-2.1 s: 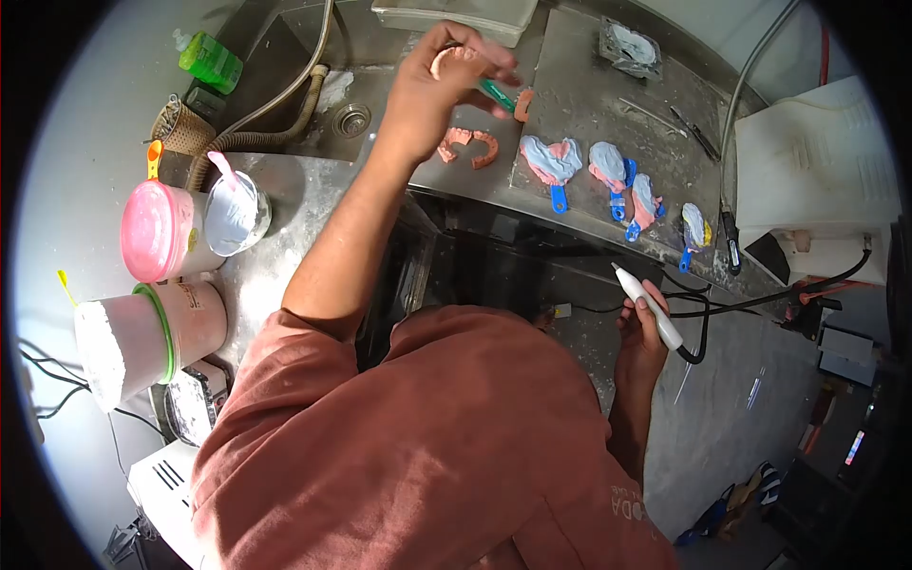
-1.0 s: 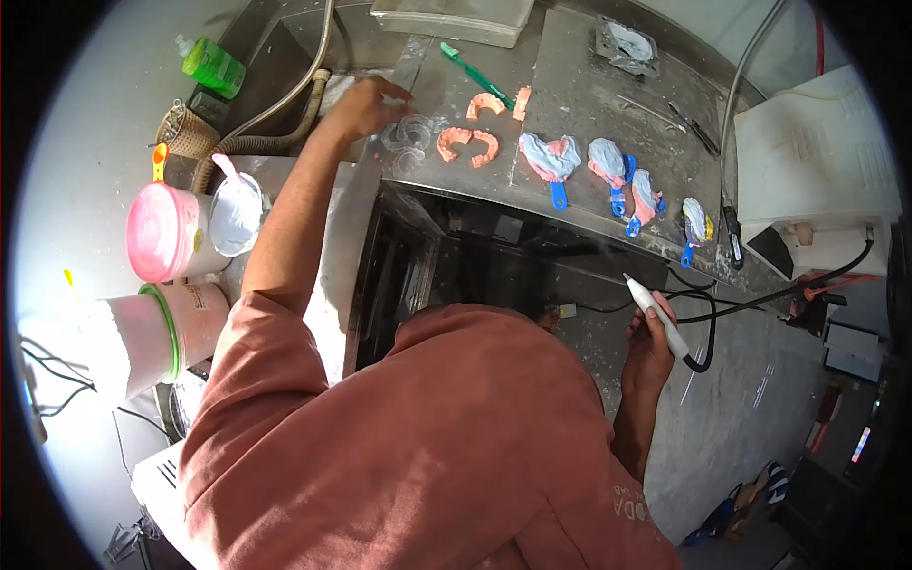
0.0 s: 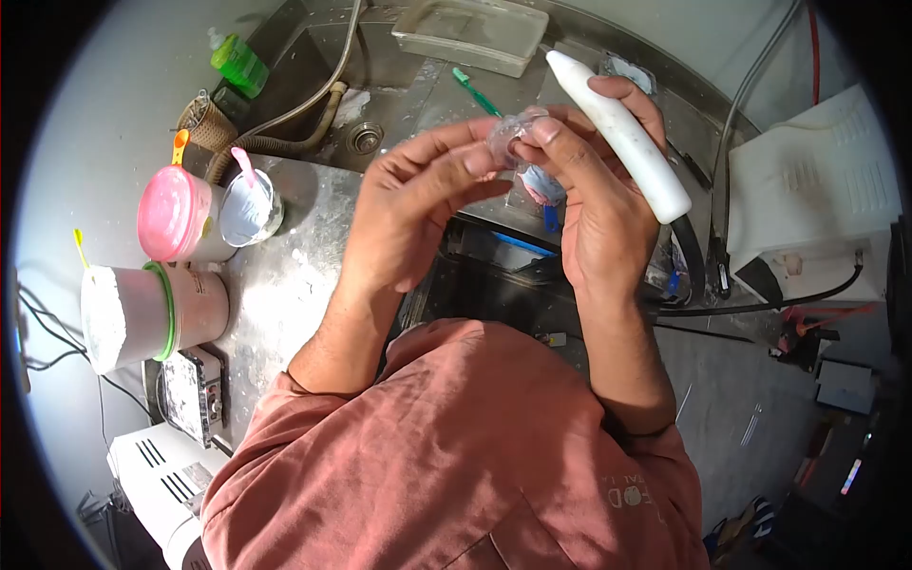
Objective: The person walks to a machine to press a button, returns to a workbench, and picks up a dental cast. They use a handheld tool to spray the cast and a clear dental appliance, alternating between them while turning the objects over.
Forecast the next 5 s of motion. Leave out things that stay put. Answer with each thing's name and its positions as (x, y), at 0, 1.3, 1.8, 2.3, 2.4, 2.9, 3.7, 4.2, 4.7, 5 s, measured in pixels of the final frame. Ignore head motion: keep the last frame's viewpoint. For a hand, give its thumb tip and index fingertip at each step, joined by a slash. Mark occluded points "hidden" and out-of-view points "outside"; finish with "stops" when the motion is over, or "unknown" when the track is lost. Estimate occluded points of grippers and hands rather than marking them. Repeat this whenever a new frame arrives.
white steam cleaner handpiece: (621, 134) (484, 192) (491, 193) (499, 186) (498, 186) (544, 147) (678, 126) (582, 205) (568, 204) (545, 200)
clear dental aligner: (513, 137) (392, 98) (392, 93) (393, 91) (392, 90) (403, 101) (493, 151) (423, 99) (431, 98) (406, 108)
left hand: (476, 155)/(494, 126) (401, 151)/(400, 135) (401, 155)/(402, 134) (403, 153)/(399, 131) (401, 153)/(397, 131) (402, 155)/(408, 132) (467, 229)/(494, 170) (418, 159)/(434, 131) (446, 165)/(440, 135) (430, 168)/(421, 141)
right hand: (543, 127)/(588, 82) (432, 187)/(455, 116) (439, 181)/(446, 119) (446, 174)/(455, 108) (446, 172)/(454, 108) (482, 127)/(506, 62) (584, 111)/(617, 43) (541, 205)/(567, 123) (509, 201)/(542, 125) (489, 202)/(512, 123)

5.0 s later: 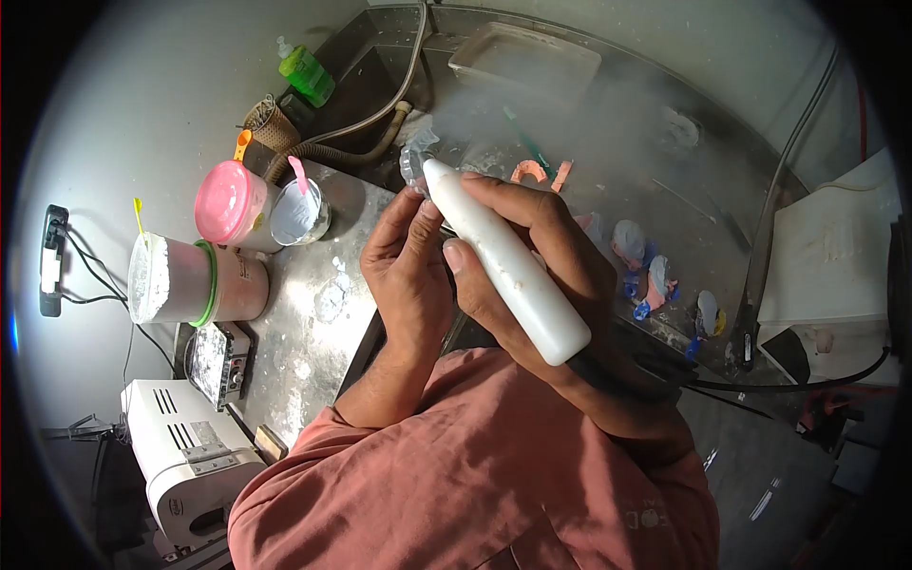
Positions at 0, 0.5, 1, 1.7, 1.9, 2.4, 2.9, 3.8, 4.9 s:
white steam cleaner handpiece: (504, 259) (496, 258) (503, 248) (608, 216) (607, 216) (570, 219) (591, 246) (516, 284) (592, 226)
clear dental aligner: (415, 157) (407, 159) (397, 166) (446, 198) (445, 196) (455, 201) (465, 178) (485, 173) (496, 213)
left hand: (429, 214)/(427, 187) (426, 218)/(422, 190) (407, 224)/(407, 195) (395, 251)/(438, 206) (392, 245)/(437, 201) (397, 229)/(440, 178) (455, 229)/(469, 207) (474, 224)/(496, 214) (453, 268)/(487, 235)
right hand: (457, 255)/(477, 187) (448, 257)/(464, 185) (455, 233)/(472, 171) (506, 218)/(546, 137) (508, 220)/(545, 143) (491, 243)/(515, 175) (567, 226)/(576, 161) (488, 259)/(504, 207) (522, 234)/(556, 177)

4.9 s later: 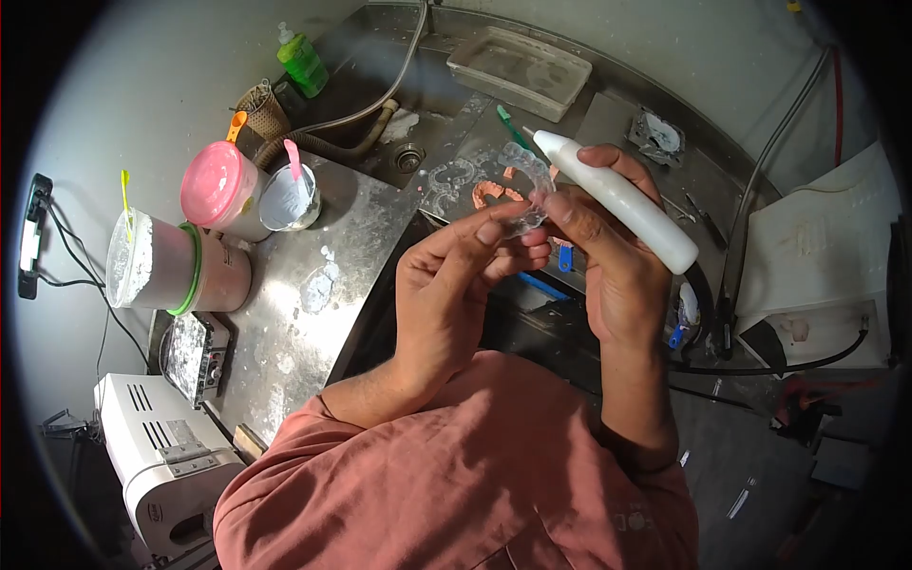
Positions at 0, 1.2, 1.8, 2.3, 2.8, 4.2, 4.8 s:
white steam cleaner handpiece: (618, 197) (626, 208) (553, 265) (561, 255) (610, 226) (529, 252) (525, 237)
clear dental aligner: (533, 182) (524, 182) (504, 161) (507, 158) (519, 189) (468, 177) (470, 175)
left hand: (489, 232)/(518, 206) (490, 231)/(512, 194) (484, 201)/(506, 193) (495, 209)/(511, 201) (483, 226)/(511, 209) (467, 211)/(480, 222) (470, 213)/(478, 221)
right hand: (560, 200)/(586, 155) (551, 219)/(596, 147) (526, 245)/(534, 196) (534, 240)/(542, 190) (540, 222)/(573, 174) (501, 240)/(518, 199) (499, 222)/(510, 185)

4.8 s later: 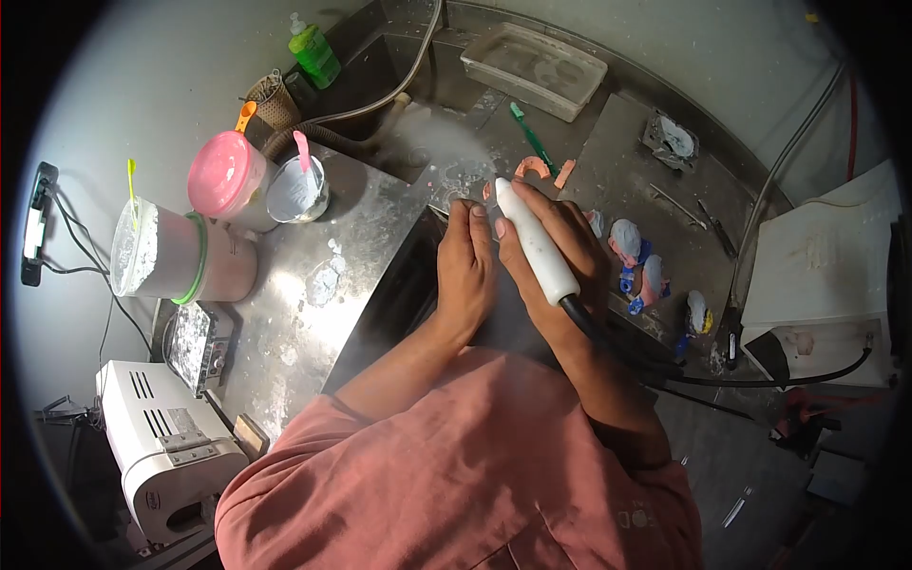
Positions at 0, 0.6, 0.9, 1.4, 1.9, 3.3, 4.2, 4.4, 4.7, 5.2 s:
white steam cleaner handpiece: (536, 241) (595, 223) (616, 227) (632, 232) (605, 233) (555, 264) (598, 230) (602, 250) (644, 306) (646, 331)
clear dental aligner: (482, 174) (506, 194) (534, 201) (540, 197) (542, 191) (481, 228) (514, 206) (543, 240) (498, 172) (517, 141)
left hand: (481, 212)/(488, 220) (491, 233)/(509, 241) (511, 263)/(526, 261) (521, 256)/(530, 241) (513, 234)/(519, 206) (468, 224)/(461, 206) (473, 238)/(480, 215) (509, 251)/(515, 243) (491, 172)/(492, 180) (476, 167)/(488, 150)
right hand: (509, 223)/(523, 187) (549, 214)/(565, 175) (555, 226)/(584, 181) (557, 239)/(598, 173) (551, 222)/(579, 187) (521, 245)/(537, 210) (528, 225)/(561, 178) (555, 249)/(577, 215) (641, 290)/(636, 273) (646, 318)/(641, 298)

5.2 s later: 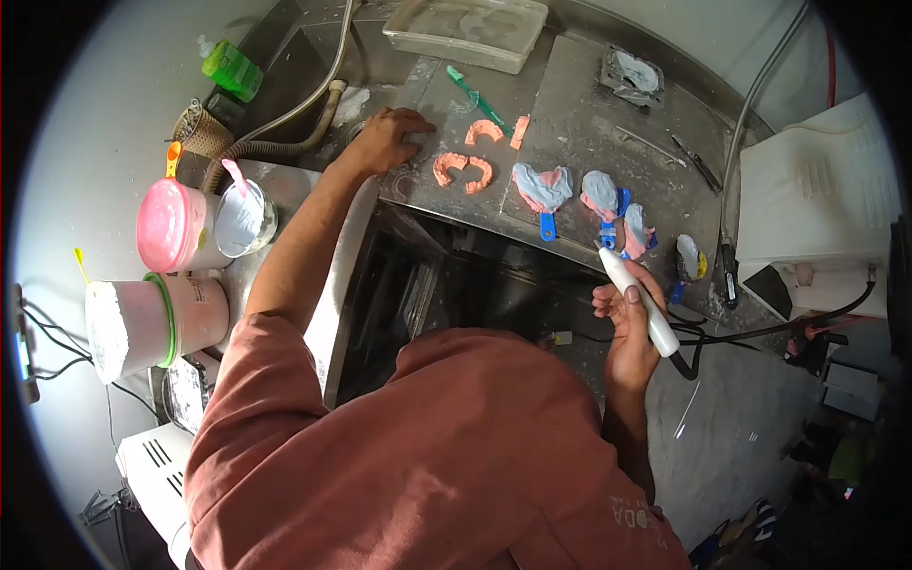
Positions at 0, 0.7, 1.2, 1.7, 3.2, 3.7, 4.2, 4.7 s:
white steam cleaner handpiece: (638, 301) (595, 167) (619, 176) (633, 194) (601, 299) (570, 214) (603, 232) (556, 249)
clear dental aligner: (419, 138) (466, 144) (472, 152) (495, 158) (428, 152) stops
clear dental aligner: hidden hidden hidden hidden (385, 189) (449, 211) (461, 230) (446, 211)
left hand: (420, 145)/(430, 124) (418, 182)/(419, 147) (392, 176)/(462, 149) (431, 177)/(491, 161) (401, 198)/(387, 184) (400, 243)/(412, 205) (407, 306)/(415, 203) (416, 242)/(435, 193)
right hand: (636, 287)/(627, 262) (500, 171)/(542, 105) (524, 161)/(566, 105) (538, 170)/(587, 113) (582, 286)/(582, 269) (491, 224)/(521, 161) (518, 227)/(568, 160) (466, 267)/(517, 192)

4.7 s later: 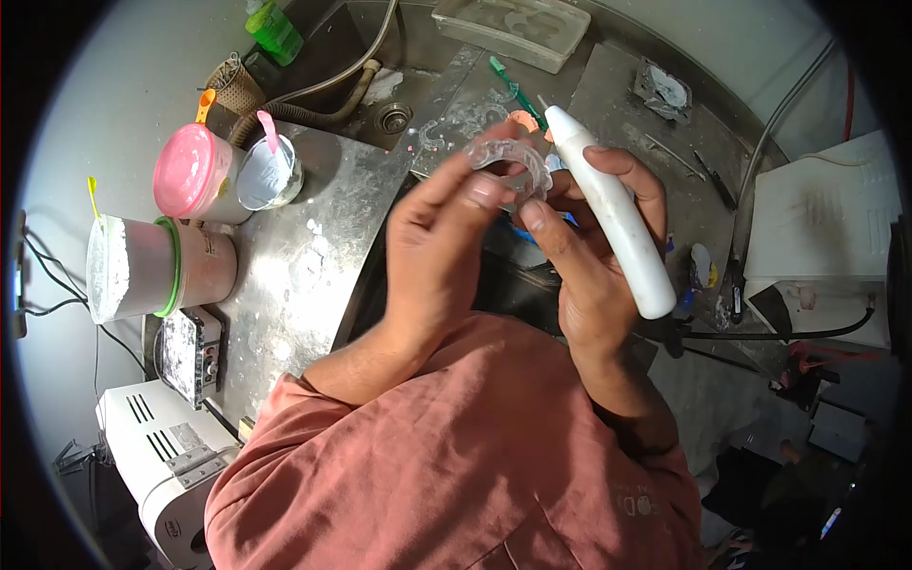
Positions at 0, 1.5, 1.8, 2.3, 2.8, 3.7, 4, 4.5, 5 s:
white steam cleaner handpiece: (613, 208) (581, 226) (595, 223) (607, 207) (627, 195) (605, 247) (598, 237) (612, 232) (672, 200)
clear dental aligner: (516, 161) (501, 144) (507, 144) (514, 147) (543, 149) (495, 108) (500, 111) (496, 115) (543, 164)
left hand: (486, 184)/(504, 146) (516, 182)/(512, 169) (511, 172)/(507, 162) (509, 183)/(509, 164) (520, 194)/(531, 165) (453, 149)/(477, 134) (479, 153)/(488, 144) (480, 158)/(482, 145) (500, 212)/(502, 183)
right hand: (526, 217)/(584, 153) (533, 209)/(557, 170) (554, 196)/(568, 161) (563, 183)/(589, 145) (571, 185)/(599, 136) (557, 218)/(597, 155) (547, 198)/(578, 141) (562, 193)/(582, 143) (577, 202)/(615, 125)

